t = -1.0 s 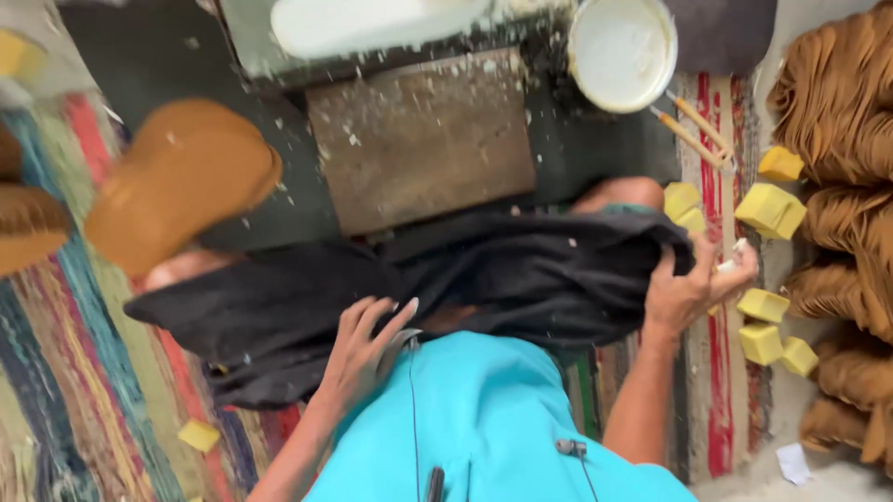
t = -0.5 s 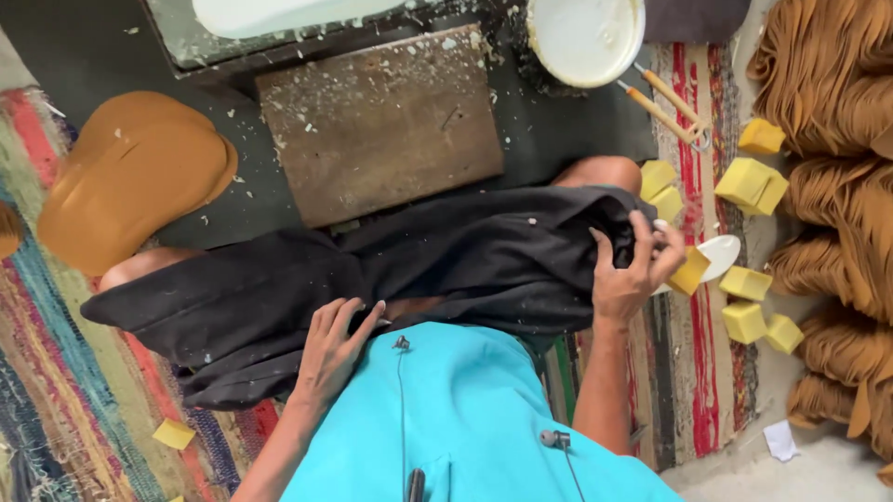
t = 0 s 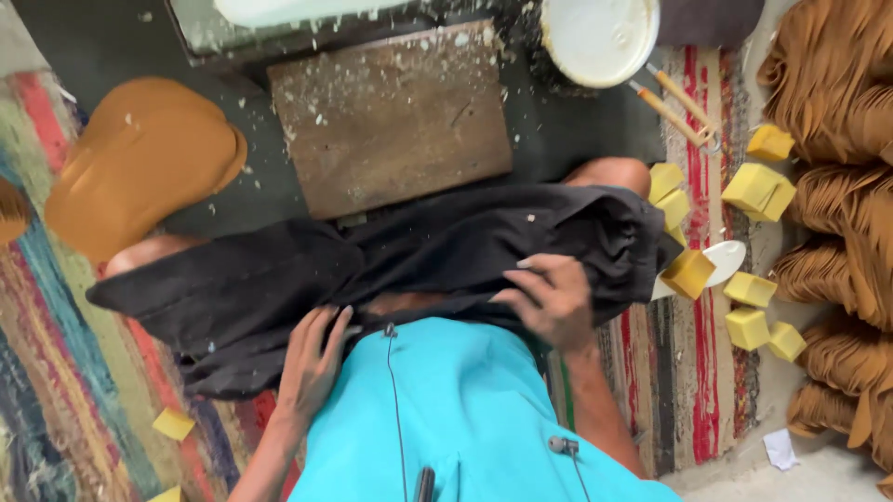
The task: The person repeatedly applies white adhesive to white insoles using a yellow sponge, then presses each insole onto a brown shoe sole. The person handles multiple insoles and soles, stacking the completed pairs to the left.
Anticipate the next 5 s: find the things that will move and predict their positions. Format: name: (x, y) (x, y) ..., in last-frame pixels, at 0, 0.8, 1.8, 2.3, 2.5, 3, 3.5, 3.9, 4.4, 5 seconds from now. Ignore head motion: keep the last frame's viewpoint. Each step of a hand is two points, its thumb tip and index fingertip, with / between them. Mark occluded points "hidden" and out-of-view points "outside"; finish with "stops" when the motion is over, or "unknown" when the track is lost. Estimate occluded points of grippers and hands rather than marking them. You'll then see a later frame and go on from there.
black cloth: (391, 268) (396, 277) (386, 290) (388, 277) (394, 272) (393, 276) (389, 276) (392, 280) (379, 259) (387, 272)
left hand: (334, 336)/(344, 303) (331, 332)/(331, 311) (217, 267)/(203, 238) (184, 232)/(164, 212) (336, 291)/(326, 269) (353, 326)/(358, 303) (367, 342)/(385, 325) (362, 358)/(389, 338) (303, 264)/(306, 232) (347, 340)/(355, 318)
right hand: (507, 283)/(517, 269) (554, 282)/(559, 279) (604, 185)/(599, 174) (546, 190)/(551, 182) (460, 264)/(470, 249) (438, 300)/(434, 290) (436, 318)/(417, 317) (450, 322)/(426, 326) (447, 241)/(447, 228) (435, 309)/(426, 302)

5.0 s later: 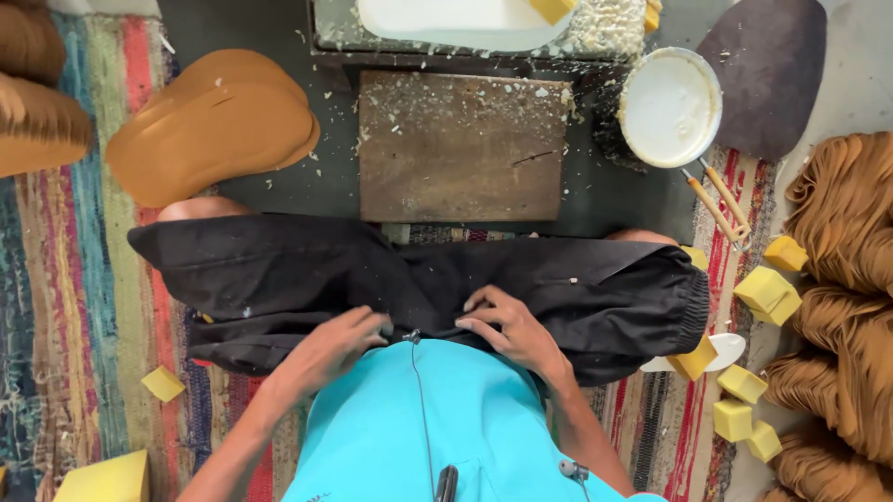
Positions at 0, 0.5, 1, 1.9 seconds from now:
left hand: (373, 344)/(387, 325) (376, 287)/(385, 278) (213, 216)/(215, 205) (183, 118)/(184, 111)
right hand: (465, 335)/(459, 326) (470, 282)/(462, 282) (582, 240)/(569, 241) (546, 257)/(541, 255)

